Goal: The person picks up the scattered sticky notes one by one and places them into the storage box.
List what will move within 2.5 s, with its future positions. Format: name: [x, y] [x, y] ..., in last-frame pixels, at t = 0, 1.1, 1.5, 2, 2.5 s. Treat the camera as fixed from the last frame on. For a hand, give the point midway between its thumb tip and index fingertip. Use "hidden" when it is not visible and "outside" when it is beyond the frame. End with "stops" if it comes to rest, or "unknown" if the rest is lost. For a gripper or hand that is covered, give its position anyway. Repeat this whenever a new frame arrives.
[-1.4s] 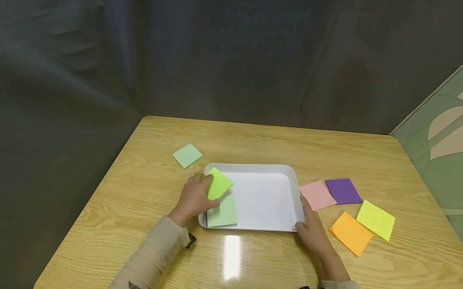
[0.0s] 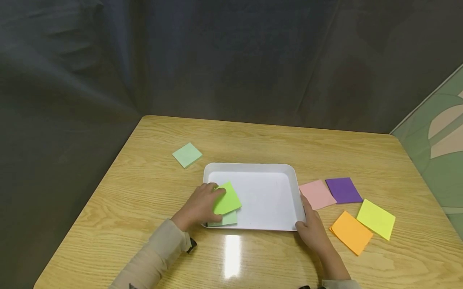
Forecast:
bright lime-green sticky note pad: [226, 198] [224, 209] stops
left hand: [229, 204] [227, 212] [229, 210] [223, 185] [209, 169]

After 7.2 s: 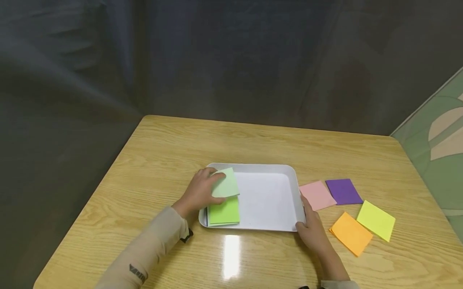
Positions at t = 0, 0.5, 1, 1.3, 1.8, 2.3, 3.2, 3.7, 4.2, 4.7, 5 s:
pale mint-green sticky note pad: [224, 183] [225, 194] [225, 198] [226, 200] [225, 202] [226, 206] stops
left hand: [230, 187] [232, 199] [233, 204] [233, 205] [233, 208] [233, 212] [218, 190] [212, 187] stops

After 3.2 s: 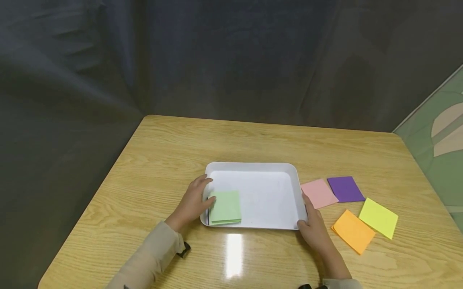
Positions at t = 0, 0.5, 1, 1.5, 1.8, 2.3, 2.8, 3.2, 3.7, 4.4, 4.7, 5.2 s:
right hand: [308, 206] [308, 207] [307, 206] [308, 207] [311, 206] [335, 208] [359, 221] [361, 229] [360, 231] stops

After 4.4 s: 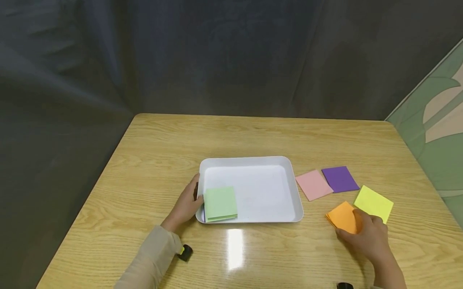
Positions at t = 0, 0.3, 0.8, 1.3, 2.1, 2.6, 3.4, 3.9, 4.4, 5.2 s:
orange sticky note pad: [346, 219] [345, 219] [344, 219] [343, 218] [325, 208] [302, 199] [275, 196] [266, 199] [261, 203] [262, 206]
right hand: [353, 222] [353, 222] [352, 222] [350, 221] [329, 208] [308, 201] [280, 196] [271, 201] [265, 203] [263, 202]

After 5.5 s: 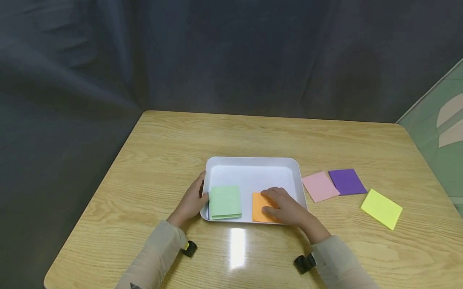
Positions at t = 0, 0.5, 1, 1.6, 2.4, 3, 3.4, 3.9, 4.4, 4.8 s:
pink sticky note pad: [320, 186] [320, 186] [320, 186] [320, 186] [318, 186] [313, 187] [313, 189] [318, 190] [320, 187] [310, 187]
right hand: [267, 201] [277, 195] [301, 182] [317, 184] [317, 191] [311, 190] [313, 188] [321, 189] [324, 186] [311, 184]

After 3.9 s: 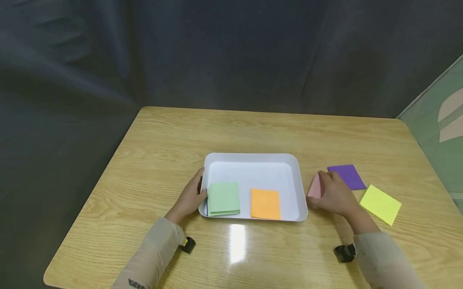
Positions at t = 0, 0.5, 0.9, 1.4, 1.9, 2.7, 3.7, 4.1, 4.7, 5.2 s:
pink sticky note pad: [317, 187] [319, 184] [309, 184] [286, 187] [276, 194] [266, 200] [264, 202] [267, 204] stops
right hand: [320, 185] [323, 182] [310, 181] [288, 185] [277, 191] [265, 199] [259, 201] [261, 197] [277, 187] [296, 178]

